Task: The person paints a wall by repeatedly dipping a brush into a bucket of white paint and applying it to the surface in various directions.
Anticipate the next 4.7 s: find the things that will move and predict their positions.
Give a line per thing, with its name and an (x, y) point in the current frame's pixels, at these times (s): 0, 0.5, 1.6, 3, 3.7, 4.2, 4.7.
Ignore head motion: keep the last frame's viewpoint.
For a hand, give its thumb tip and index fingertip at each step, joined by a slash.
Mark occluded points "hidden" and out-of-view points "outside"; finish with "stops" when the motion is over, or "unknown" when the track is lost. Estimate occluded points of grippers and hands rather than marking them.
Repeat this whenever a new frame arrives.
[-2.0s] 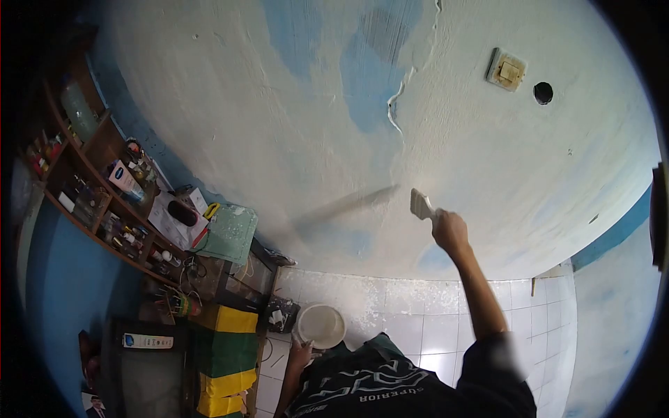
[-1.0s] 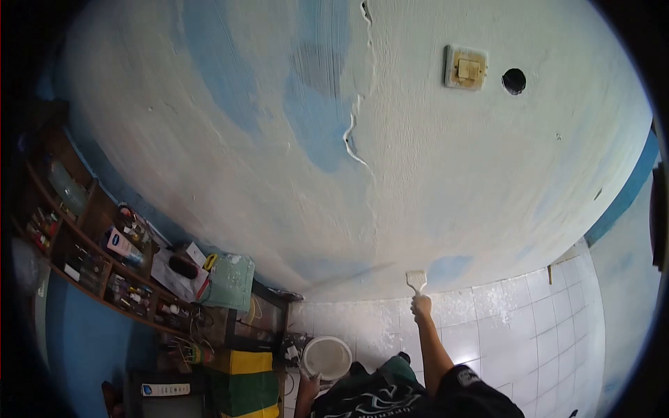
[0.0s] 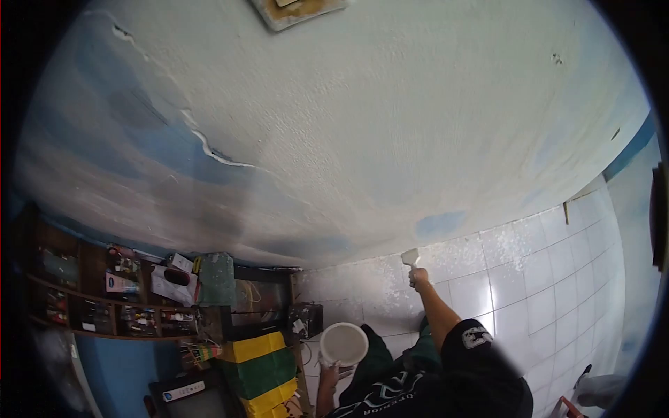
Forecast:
white paintbrush: (412, 262) (406, 197) (346, 242) (346, 237) (520, 165) (503, 190) (524, 147)
small white paint bucket: (343, 345) (349, 330) (334, 331) (331, 340) (398, 329) (403, 332) (428, 327)
left hand: (339, 363)/(321, 351) (342, 350)/(325, 336) (332, 350)/(314, 341) (327, 357)/(311, 347) (394, 348)/(375, 337) (401, 351)/(380, 342) (426, 347)/(406, 336)
right hand: (410, 265)/(409, 272) (417, 218)/(411, 234) (360, 260)/(366, 267) (367, 246)/(372, 241) (526, 186)/(521, 188) (506, 200)/(502, 209) (527, 170)/(521, 180)

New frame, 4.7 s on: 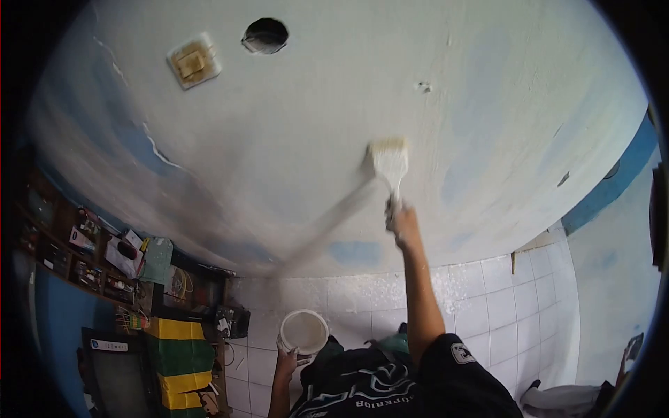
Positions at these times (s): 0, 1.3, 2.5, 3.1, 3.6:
white paintbrush: (393, 176) (434, 233) (433, 303) (450, 291) (465, 276)
small white paint bucket: (304, 332) (390, 318) (428, 310) (419, 301) (416, 287)
left hand: (299, 349)/(283, 335) (386, 336)/(368, 326) (423, 327)/(406, 317) (415, 317)/(399, 307) (413, 303)/(397, 294)
right hand: (393, 197)/(387, 206) (438, 247)/(435, 253) (439, 312)/(440, 311) (468, 300)/(466, 294) (476, 291)/(474, 287)

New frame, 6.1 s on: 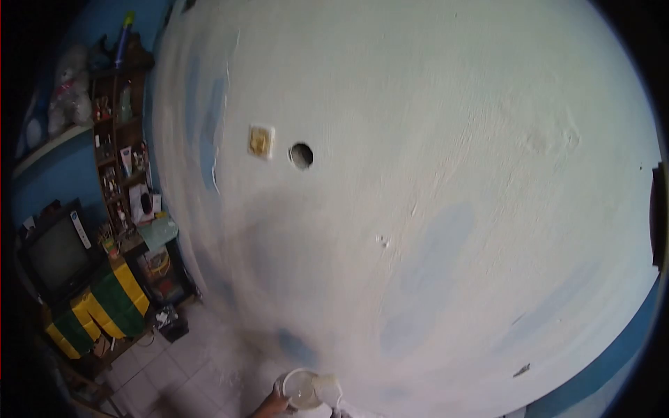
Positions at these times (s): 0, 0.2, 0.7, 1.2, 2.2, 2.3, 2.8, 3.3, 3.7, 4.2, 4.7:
white paintbrush: (331, 395) (337, 394) (336, 402) (327, 407) outside outside outside outside (387, 411) (387, 393) (382, 394)
small white paint bucket: (302, 389) (303, 388) (306, 391) (295, 395) (279, 406) (279, 407) (285, 413) outside outside outside outside
left hand: (291, 399)/(281, 381) (291, 397)/(281, 381) (295, 401)/(284, 385) (281, 404)/(270, 389) (265, 416)/(258, 401) (265, 416)/(258, 400) outside/(264, 407) outside outside outside outside
right hand: (336, 412)/(334, 416) (342, 409)/(341, 412) (344, 417)/outside outside outside outside outside outside outside (386, 396)/(382, 400) (378, 401)/(373, 404)

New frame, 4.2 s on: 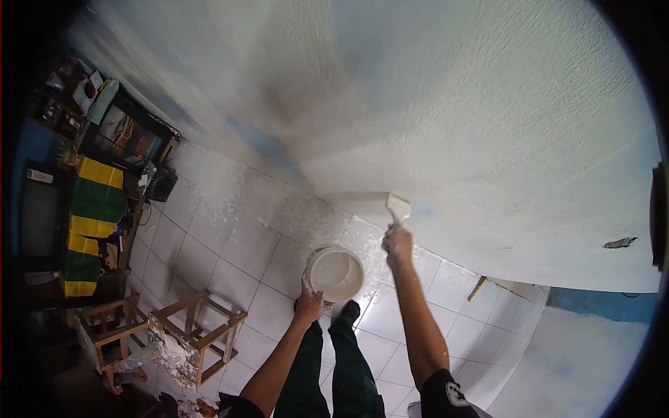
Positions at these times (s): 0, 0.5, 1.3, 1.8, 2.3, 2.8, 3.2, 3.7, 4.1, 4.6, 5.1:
white paintbrush: (398, 213) (394, 212) (422, 218) (382, 231) (427, 225) (390, 237) (434, 232) (400, 246) (420, 229) (393, 237) (421, 227)
small white paint bucket: (336, 275) (325, 289) (329, 293) (327, 295) (335, 291) (337, 289) (343, 287) (342, 285) (349, 283) (346, 286) (329, 315)
left hand: (322, 293)/(308, 273) (313, 308)/(298, 289) (321, 311)/(306, 294) (317, 312)/(303, 295) (327, 309)/(311, 292) (327, 305)/(314, 289) (333, 306)/(320, 289) (332, 302)/(319, 285) (338, 299)/(326, 282) (337, 302)/(324, 285) (318, 333)/(303, 314)
right hand: (397, 219)/(389, 227) (388, 226)/(379, 231) (412, 239)/(402, 248) (382, 235)/(376, 243) (428, 246)/(415, 256) (386, 246)/(384, 247) (428, 252)/(418, 259) (399, 253)/(393, 259) (418, 247)/(408, 254) (389, 252)/(386, 254) (420, 249)/(407, 259)

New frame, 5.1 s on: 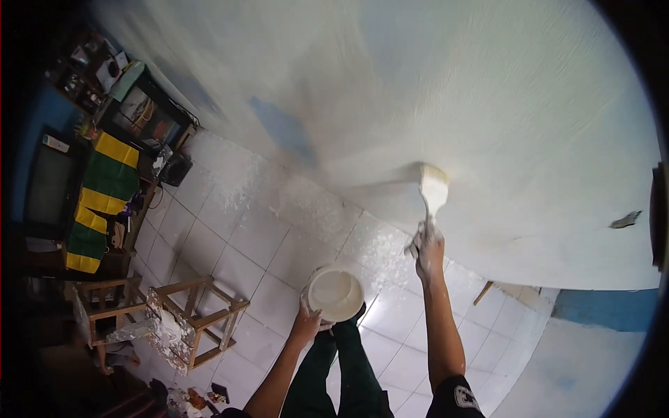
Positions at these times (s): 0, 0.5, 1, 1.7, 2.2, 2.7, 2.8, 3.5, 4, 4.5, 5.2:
white paintbrush: (433, 198) (508, 371) (541, 405) (537, 374) (588, 359) (577, 348) (575, 351) (574, 344) (597, 347) hidden (555, 247)
small white paint bucket: (336, 294) (345, 373) (482, 369) (516, 361) (525, 336) (540, 326) (539, 327) (525, 320) (527, 321) (516, 315) (498, 332)
left hand: (323, 312)/(309, 291) (321, 393)/(301, 363) (457, 397)/(432, 374) (492, 386)/(484, 357) (507, 364)/(489, 335) (524, 352)/(514, 319) (523, 352)/(513, 319) (504, 351)/(492, 316) (505, 353)/(491, 314) (487, 342)/(478, 303) unknown
right hand: (431, 219)/(419, 230) (507, 402)/(496, 400) (554, 407)/(556, 401) (543, 381)/(544, 378) (590, 378)/(594, 364) (575, 373)/(578, 362) (575, 374)/(579, 363) (574, 372)/(576, 360) (603, 368)/(596, 363) unknown

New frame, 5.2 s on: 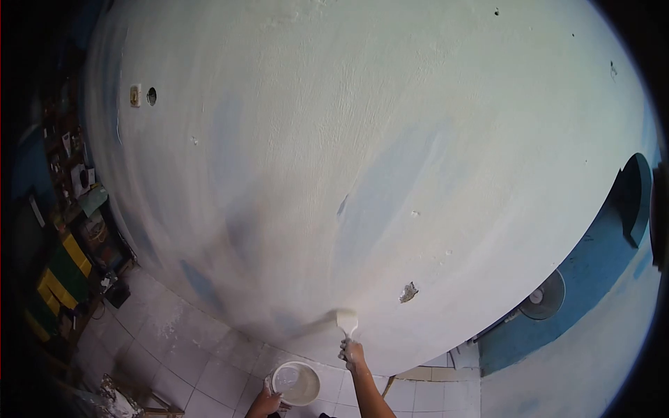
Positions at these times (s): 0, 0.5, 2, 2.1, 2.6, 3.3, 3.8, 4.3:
white paintbrush: (348, 327) (428, 180) (445, 114) (407, 166) (321, 298) (347, 176) (324, 289) (397, 91)
small white paint bucket: (304, 367) (299, 373) (288, 376) (286, 377) (282, 383) (282, 385) (275, 389) (281, 383)
right hand: (346, 338)/(341, 341) (437, 205)/(426, 216) (441, 135)/(428, 139) (396, 191)/(383, 206) (319, 304)/(312, 309) (340, 209)/(330, 221) (322, 297)/(317, 302) (394, 114)/(378, 118)

